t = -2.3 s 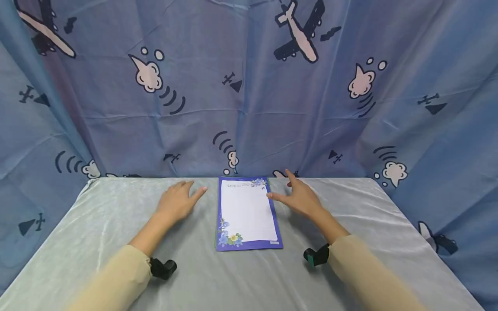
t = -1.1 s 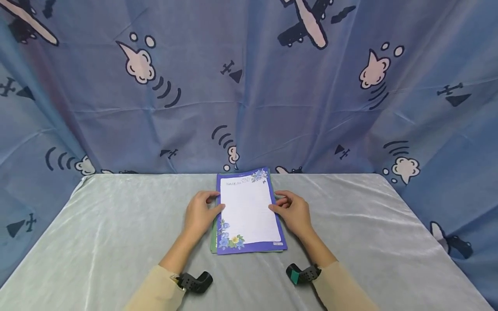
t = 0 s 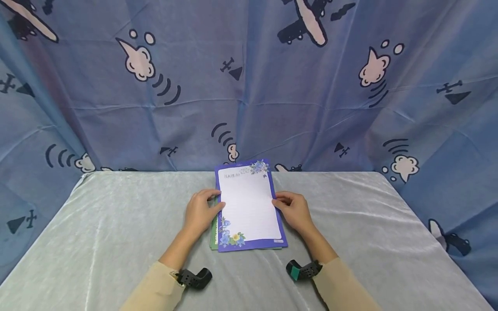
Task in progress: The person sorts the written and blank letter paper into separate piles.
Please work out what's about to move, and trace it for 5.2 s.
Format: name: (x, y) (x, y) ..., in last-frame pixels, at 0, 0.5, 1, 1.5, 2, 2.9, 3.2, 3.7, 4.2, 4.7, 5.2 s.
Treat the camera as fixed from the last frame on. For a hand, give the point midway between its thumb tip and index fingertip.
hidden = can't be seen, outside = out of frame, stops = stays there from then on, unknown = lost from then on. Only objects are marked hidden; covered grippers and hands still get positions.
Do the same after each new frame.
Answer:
purple-bordered written letter paper: (249, 206) (250, 206) (251, 206) (253, 204) (266, 191) (307, 178) (318, 180) (320, 188) (316, 202) (311, 208) (310, 207)
left hand: (231, 197) (233, 200) (232, 198) (237, 194) (252, 185) (285, 169) (296, 172) (300, 178) (298, 191) (294, 197) (292, 199)
right hand: (282, 198) (283, 196) (283, 194) (285, 193) (299, 180) (344, 168) (357, 169) (355, 177) (346, 188) (340, 197) (339, 198)

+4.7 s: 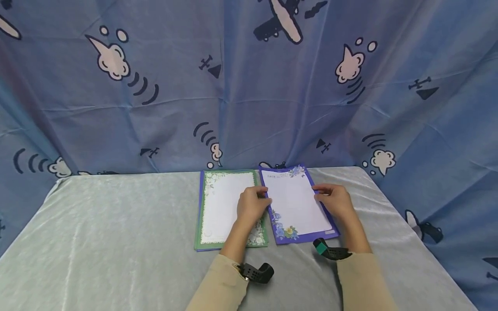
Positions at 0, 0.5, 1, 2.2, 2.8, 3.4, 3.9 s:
left hand: (278, 194) (276, 196) (276, 196) (278, 191) (236, 186) (211, 191) (212, 196)

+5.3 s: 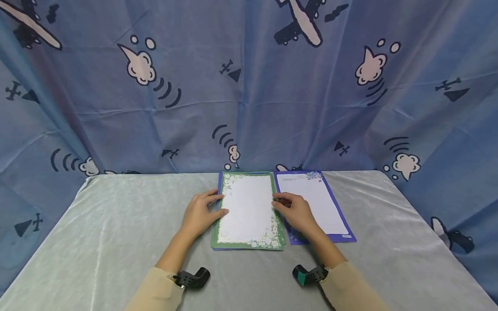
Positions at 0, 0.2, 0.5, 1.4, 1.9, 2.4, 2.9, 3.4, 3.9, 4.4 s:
green-bordered blank letter paper: (248, 208) (248, 209) (248, 209) (248, 206) (248, 205) (247, 204) (247, 204) (247, 206) (233, 199) (203, 187)
left hand: (234, 203) (234, 203) (235, 204) (235, 204) (234, 203) (233, 200) (231, 200) (233, 199) (218, 189) (187, 178)
right hand: (281, 199) (281, 201) (280, 200) (279, 201) (280, 200) (281, 198) (281, 197) (280, 193) (266, 186) (241, 174)

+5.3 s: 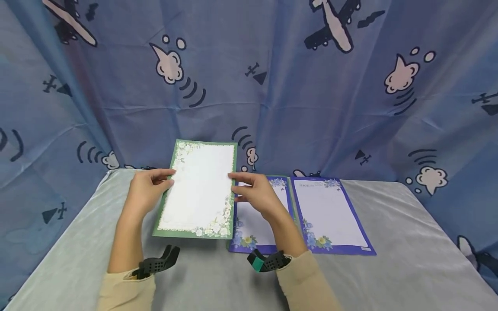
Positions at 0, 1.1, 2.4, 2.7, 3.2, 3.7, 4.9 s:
green-bordered blank letter paper: (200, 188) (198, 210) stops
left hand: (182, 176) (185, 196) (184, 198) (184, 198) (185, 200) (187, 198) (243, 192)
right hand: (238, 182) (231, 203) (228, 206) (228, 205) (228, 205) (224, 201) (291, 188)

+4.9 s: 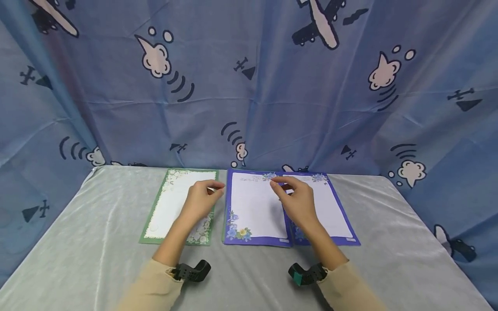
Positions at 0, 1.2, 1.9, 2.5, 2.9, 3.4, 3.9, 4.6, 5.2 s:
left hand: (232, 187) (240, 201) (239, 202) (242, 203) (240, 201) stops
right hand: (279, 182) (289, 202) (286, 205) stops

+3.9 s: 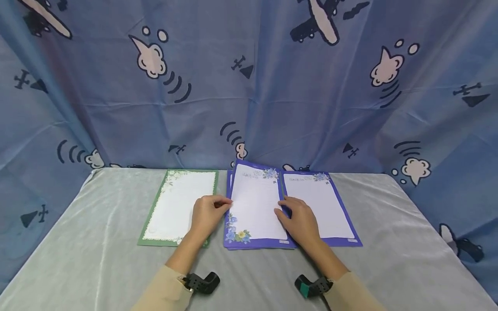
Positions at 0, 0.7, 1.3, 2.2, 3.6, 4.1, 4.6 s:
purple-bordered written letter paper: (256, 205) (256, 205) (256, 203) (258, 202) (296, 182) (323, 176) (322, 183)
left hand: (240, 202) (240, 203) (239, 202) (240, 198) (273, 180) (297, 171) (298, 176)
right hand: (285, 206) (285, 206) (285, 206) (294, 193) (336, 169) (367, 162) (362, 171)

